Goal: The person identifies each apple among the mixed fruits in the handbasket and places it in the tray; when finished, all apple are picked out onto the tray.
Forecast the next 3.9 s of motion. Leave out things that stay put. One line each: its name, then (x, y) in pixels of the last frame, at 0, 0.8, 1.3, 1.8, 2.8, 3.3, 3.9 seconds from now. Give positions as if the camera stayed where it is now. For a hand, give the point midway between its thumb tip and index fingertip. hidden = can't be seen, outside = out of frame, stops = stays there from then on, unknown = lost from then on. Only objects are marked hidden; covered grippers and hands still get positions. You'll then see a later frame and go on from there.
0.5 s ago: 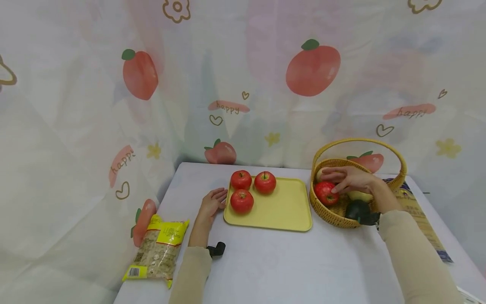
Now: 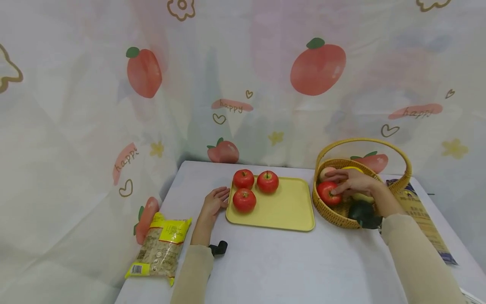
red apple: (329, 193) (336, 186) (333, 187) (316, 187) (289, 192) (280, 195) (273, 202)
right hand: (336, 183) (349, 174) (348, 177) (332, 176) (304, 180) (295, 184) (288, 190)

